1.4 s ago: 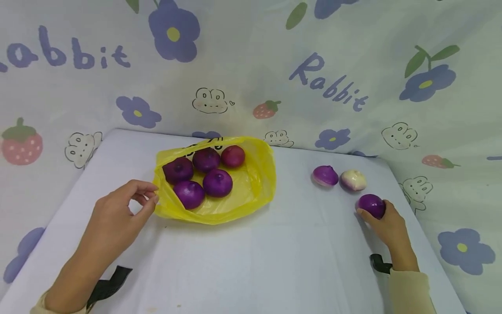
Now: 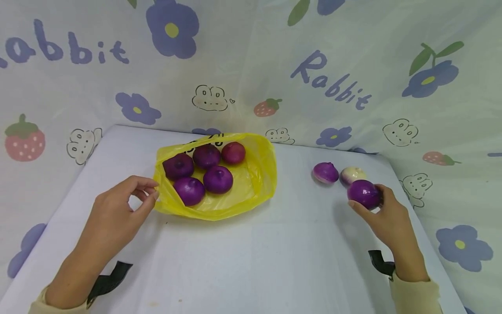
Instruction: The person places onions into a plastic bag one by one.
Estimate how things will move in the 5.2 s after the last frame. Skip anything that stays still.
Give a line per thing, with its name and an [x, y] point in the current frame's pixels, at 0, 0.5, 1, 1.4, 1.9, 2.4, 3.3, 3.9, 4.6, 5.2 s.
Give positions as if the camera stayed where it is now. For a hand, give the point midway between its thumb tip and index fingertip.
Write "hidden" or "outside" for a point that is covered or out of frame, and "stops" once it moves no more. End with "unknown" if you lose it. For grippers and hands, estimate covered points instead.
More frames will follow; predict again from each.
dark purple onion: [363, 194] [353, 193] [329, 197] [306, 193] [275, 188] [252, 177] [242, 173] stops
right hand: [358, 195] [347, 195] [320, 197] [297, 195] [266, 192] [243, 179] [235, 174] [235, 175] [232, 174] [253, 179]

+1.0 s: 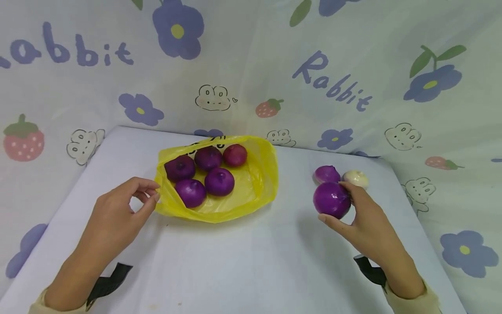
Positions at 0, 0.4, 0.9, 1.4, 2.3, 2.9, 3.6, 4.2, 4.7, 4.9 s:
dark purple onion: [332, 200] [308, 195] [277, 190] [254, 178] [244, 175] stops
right hand: [322, 199] [299, 197] [267, 194] [244, 181] [236, 175] [236, 176] [234, 175] [255, 181] [294, 179] [307, 172]

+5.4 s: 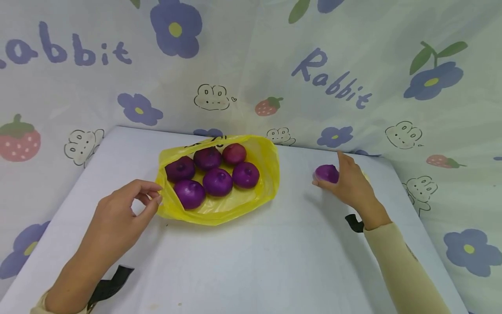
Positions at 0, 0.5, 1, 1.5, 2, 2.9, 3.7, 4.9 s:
light purple onion: [326, 174] [326, 172] [325, 172] [325, 172] [327, 173] [313, 167] [259, 174] [212, 203]
right hand: [320, 165] [320, 166] [319, 170] [319, 173] [321, 172] [304, 167] [249, 178] [201, 207]

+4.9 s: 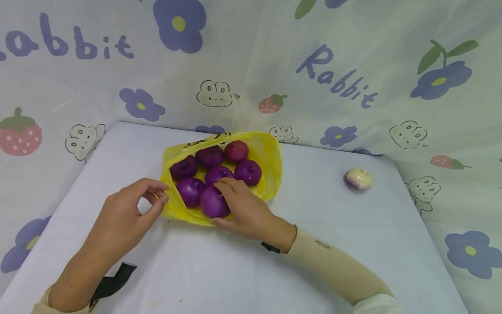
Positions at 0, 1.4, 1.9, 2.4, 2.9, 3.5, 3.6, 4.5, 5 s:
right hand: [203, 205] [213, 204] [252, 196] [296, 182] [325, 175] [347, 172] [350, 172] [354, 178] [351, 180]

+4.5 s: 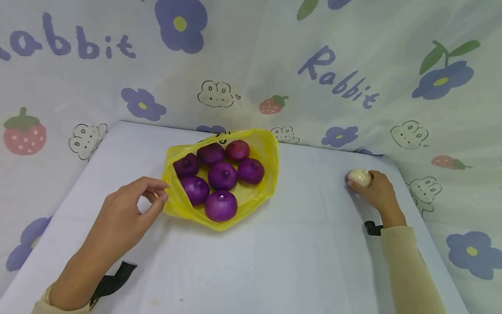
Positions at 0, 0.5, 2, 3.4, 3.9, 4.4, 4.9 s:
white and purple onion: [358, 178] [357, 178] [306, 168] [244, 184] [243, 188] [246, 191] [245, 195]
right hand: [355, 178] [352, 180] [297, 168] [237, 185] [237, 191] [237, 196] [236, 199]

